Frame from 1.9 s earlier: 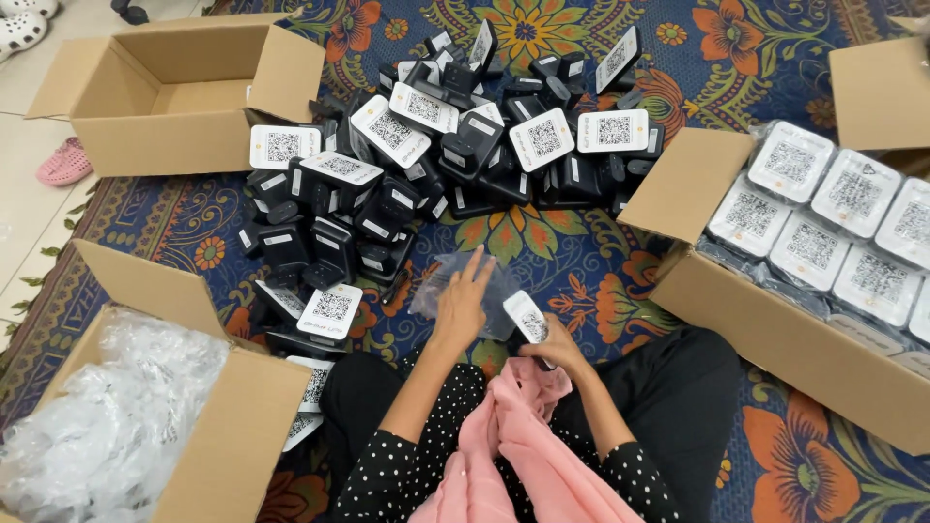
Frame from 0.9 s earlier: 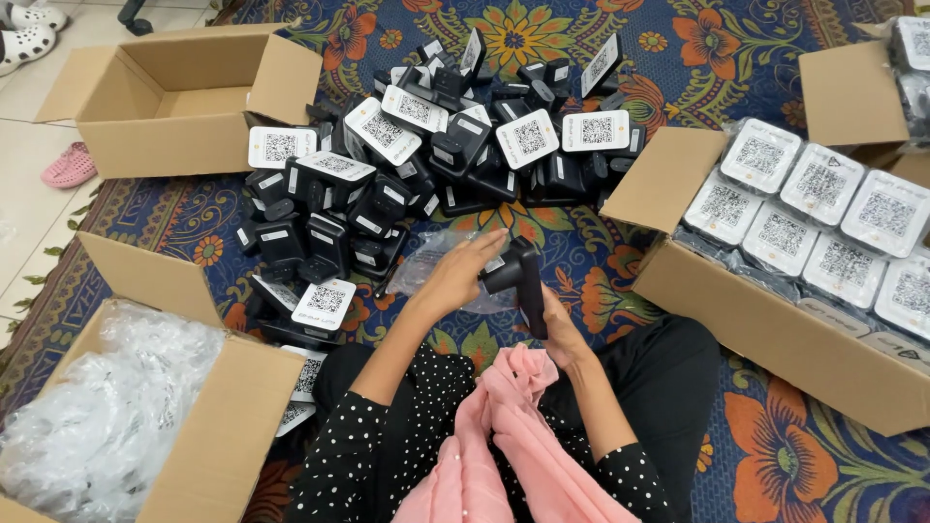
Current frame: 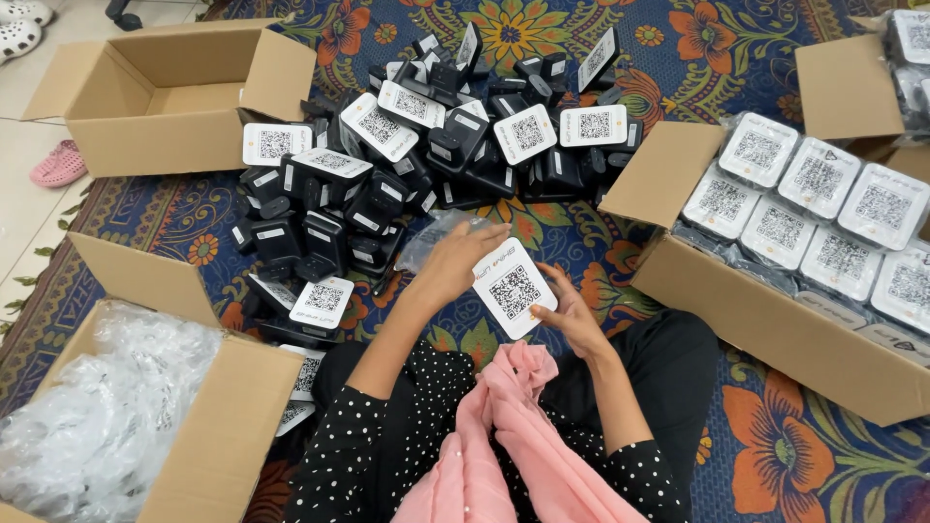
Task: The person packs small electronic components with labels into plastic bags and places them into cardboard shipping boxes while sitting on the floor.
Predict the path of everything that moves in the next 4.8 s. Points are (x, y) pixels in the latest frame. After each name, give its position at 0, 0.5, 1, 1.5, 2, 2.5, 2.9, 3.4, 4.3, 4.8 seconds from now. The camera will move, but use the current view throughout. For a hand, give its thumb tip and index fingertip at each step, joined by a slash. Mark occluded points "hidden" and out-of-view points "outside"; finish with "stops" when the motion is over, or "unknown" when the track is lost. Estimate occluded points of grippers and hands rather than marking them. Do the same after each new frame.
black device with white QR code face: (513, 288) (494, 282) (499, 284) (491, 314) (494, 310) (497, 308) (498, 303) (504, 305) (698, 217) outside
clear plastic bag: (436, 244) (463, 268) (503, 284) (496, 294) (497, 291) (501, 294) (498, 295) (504, 302) (697, 218) outside
left hand: (472, 263)/(507, 233) (506, 297)/(531, 262) (521, 307)/(545, 273) (474, 266)/(471, 257) (460, 254)/(448, 212) (493, 265)/(498, 257) (497, 267)/(491, 260) (507, 301)/(514, 275) (653, 251)/(646, 236) (872, 273)/(859, 244)
right hand: (530, 309)/(536, 264) (525, 297)/(528, 274) (527, 277)/(523, 270) (507, 297)/(500, 283) (551, 240)/(556, 222) (520, 279)/(519, 268) (505, 265)/(499, 240) (506, 270)/(506, 275) (704, 230)/(717, 215) outside

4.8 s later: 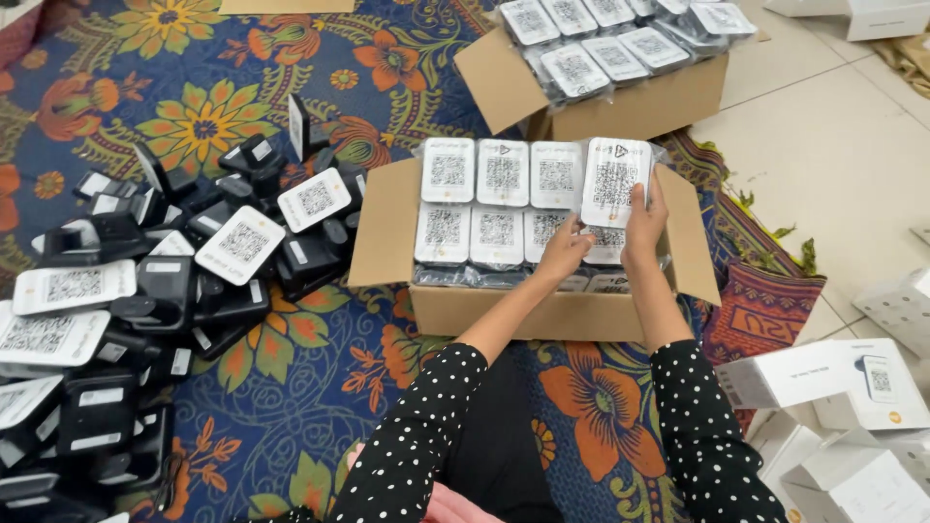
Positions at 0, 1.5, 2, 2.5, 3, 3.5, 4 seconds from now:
black device with white QR code face: (615, 183) (639, 181) stops
clear plastic bag: (616, 182) (640, 179) stops
left hand: (592, 235)/(577, 210) (532, 271)/(536, 247) (409, 334)/(411, 295) outside outside outside outside
right hand: (637, 183)/(644, 166) (537, 252)/(538, 227) (428, 295)/(462, 260) outside/(42, 494) outside outside outside

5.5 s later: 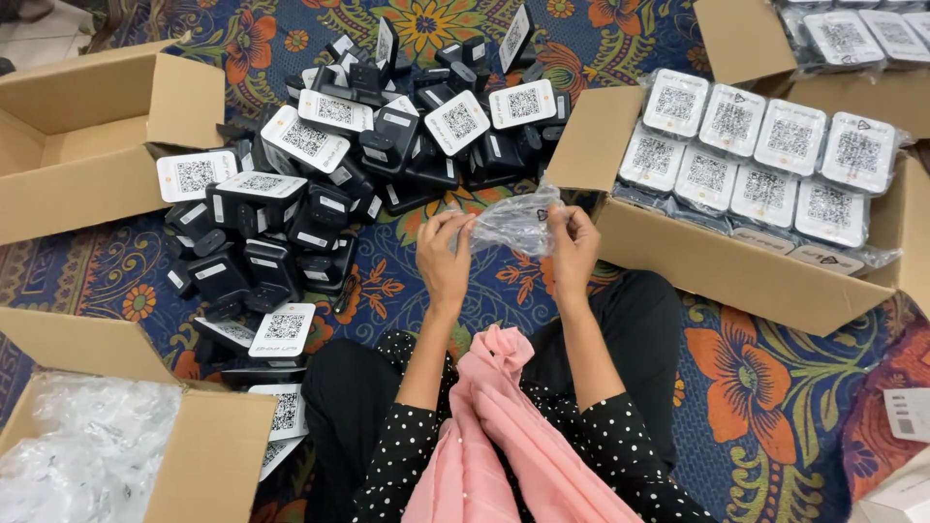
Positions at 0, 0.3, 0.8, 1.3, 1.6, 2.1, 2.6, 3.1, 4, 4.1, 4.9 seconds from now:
clear plastic bag: (509, 224) (474, 200) (473, 182) (470, 196) (478, 200) (512, 232) (510, 248) (462, 212) (460, 235) (462, 239) (432, 217)
left hand: (472, 225)/(467, 218) (540, 229)/(527, 205) (513, 217)/(507, 214) (499, 212)/(495, 212) (514, 224)/(508, 220) (444, 218)/(439, 222) (457, 238)/(463, 255) (392, 224)/(397, 206) (463, 251)/(451, 253) (468, 252)/(467, 237) (438, 247)/(446, 213)
right hand: (552, 209)/(549, 223) (535, 216)/(533, 211) (520, 227)/(526, 206) (520, 222)/(523, 218) (515, 240)/(515, 222) (555, 233)/(549, 221) (559, 230)/(548, 218) (569, 223)/(561, 214) (494, 229)/(494, 219) (494, 229)/(492, 216) (477, 207)/(486, 172)

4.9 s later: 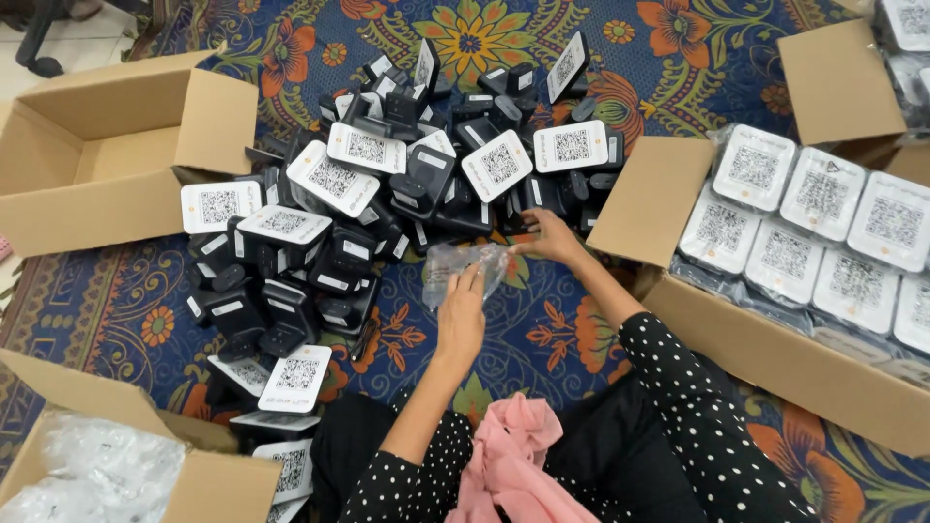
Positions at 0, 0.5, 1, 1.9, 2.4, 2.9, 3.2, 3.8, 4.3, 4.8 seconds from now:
clear plastic bag: (464, 270) (459, 283) (474, 297) (493, 322) (515, 317) (503, 325) (518, 320) (522, 307) (519, 324) (535, 340)
black device with white QR code face: hidden (534, 202) (554, 293) (543, 319) (508, 319) (504, 345) (519, 344) (520, 327) (521, 338) (535, 340)
left hand: (468, 304)/(479, 268) (456, 324)/(461, 274) (463, 323)/(472, 273) (494, 311)/(510, 273) (533, 330)/(537, 282) (462, 323)/(461, 324) (483, 298)/(484, 294) (506, 302)/(498, 269) (513, 294)/(501, 286) (531, 328)/(532, 310)
right hand: (512, 251)/(524, 212) (529, 209)/(518, 183) (557, 282)/(569, 253) (565, 337)/(562, 324) (533, 313)/(533, 299) (545, 322)/(540, 319) (553, 277)/(548, 276) (535, 304)/(551, 266) (529, 299)/(533, 268) (528, 335)/(532, 307)

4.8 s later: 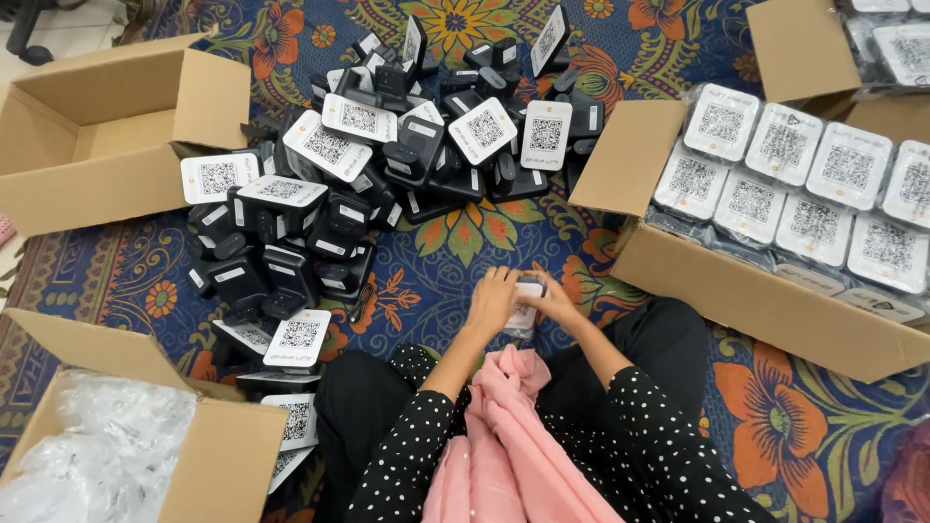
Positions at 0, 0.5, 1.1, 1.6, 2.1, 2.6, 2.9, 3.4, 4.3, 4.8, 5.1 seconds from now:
clear plastic bag: (522, 305) (478, 280) (659, 209) (829, 237) (726, 211) (717, 205) (703, 201) (714, 183) (711, 198) (710, 187) (710, 187)
black device with white QR code face: (522, 305) (474, 279) (656, 207) (827, 236) (725, 208) (719, 202) (703, 201) (714, 183) (711, 198) (710, 185) (710, 185)
left hand: (517, 293)/(518, 275) (452, 288)/(460, 290) (615, 226)/(624, 222) (779, 263)/(768, 258) (681, 183)/(679, 193) (695, 160)/(682, 176) (699, 169)/(678, 159) (692, 173)/(681, 167) (687, 181)/(687, 162) (600, 236)/(591, 214) (440, 275)/(429, 263)
right hand: (515, 301)/(519, 275) (525, 286)/(545, 273) (674, 219)/(717, 196) (840, 244)/(892, 237) (754, 218)/(772, 199) (717, 242)/(774, 181) (705, 237)/(729, 198) (700, 221)/(721, 186) (688, 243)/(710, 199) (646, 242)/(684, 195) (471, 285)/(470, 242)

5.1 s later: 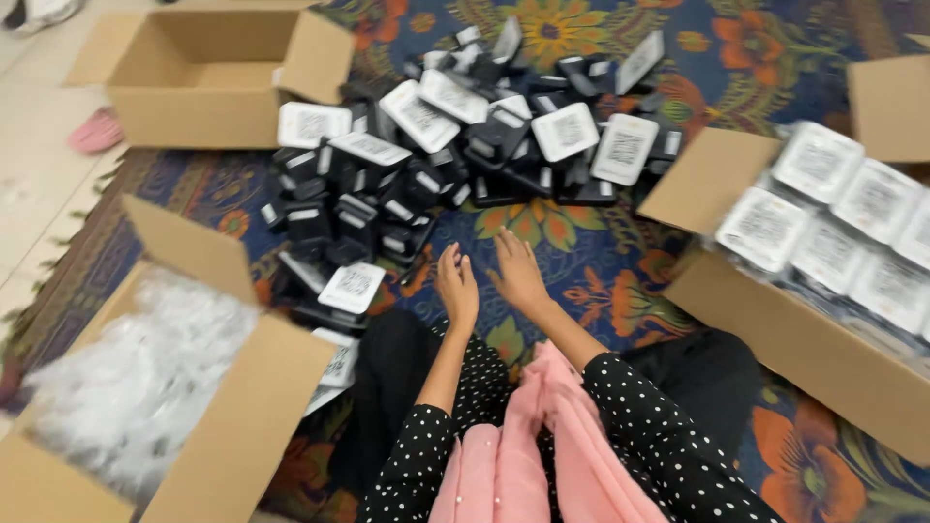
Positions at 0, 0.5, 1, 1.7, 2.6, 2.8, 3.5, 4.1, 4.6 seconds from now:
clear plastic bag: hidden hidden hidden (307, 241) (509, 254) (507, 252) (509, 251) (530, 261) (501, 229)
left hand: (465, 255)/(457, 242) (208, 343)/(193, 331) (164, 366)/(131, 370) (341, 271)/(332, 259) (463, 251)/(458, 240) (479, 252)/(459, 239) (445, 243)/(450, 255) (475, 245)/(489, 242) (498, 254)/(453, 215)
right hand: (492, 271)/(500, 230) (275, 368)/(238, 352) (240, 378)/(249, 356) (389, 269)/(382, 260) (557, 236)/(565, 227) (556, 231)/(564, 218) (519, 258)/(511, 241) (504, 253)/(499, 223) (492, 227)/(516, 189)

